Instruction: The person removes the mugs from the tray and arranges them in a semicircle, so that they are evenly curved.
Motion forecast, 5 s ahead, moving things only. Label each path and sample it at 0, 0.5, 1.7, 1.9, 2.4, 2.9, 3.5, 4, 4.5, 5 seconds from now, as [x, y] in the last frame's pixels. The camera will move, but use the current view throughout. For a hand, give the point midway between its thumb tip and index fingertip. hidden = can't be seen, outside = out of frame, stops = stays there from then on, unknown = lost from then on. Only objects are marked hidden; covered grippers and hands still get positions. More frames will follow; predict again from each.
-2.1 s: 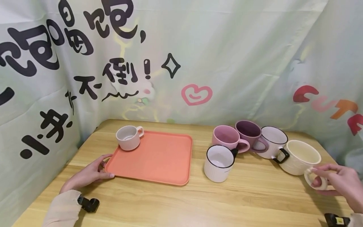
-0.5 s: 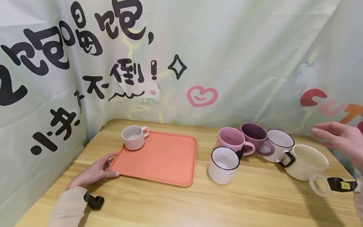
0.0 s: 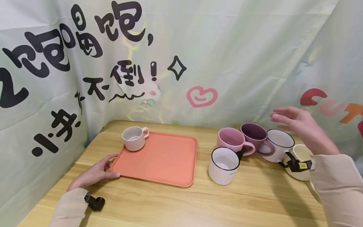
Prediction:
right hand: [277, 114] [250, 106] [198, 108] [191, 111] [178, 116] [170, 120] [161, 123] [154, 126] [152, 128] [147, 131]

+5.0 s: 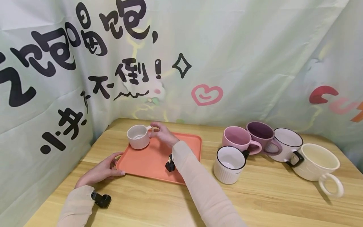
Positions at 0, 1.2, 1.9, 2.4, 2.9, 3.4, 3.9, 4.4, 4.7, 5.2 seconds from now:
small off-white ribbed mug: [138, 137] [147, 135] [157, 125] [175, 118] [195, 116] [216, 117] [235, 117] [249, 120] [258, 124] [275, 129]
right hand: [151, 129] [159, 133] [171, 124] [191, 117] [212, 117] [235, 119] [255, 121] [272, 125] [283, 129] [302, 136]

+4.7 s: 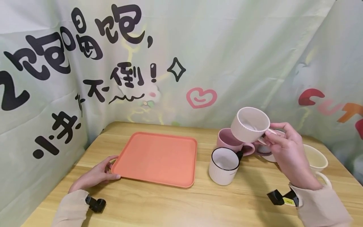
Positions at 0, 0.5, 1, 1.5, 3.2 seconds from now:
small off-white ribbed mug: [250, 125] [266, 129] [282, 136] [298, 142] hidden
right hand: [274, 130] [292, 136] [308, 144] [325, 150] unknown

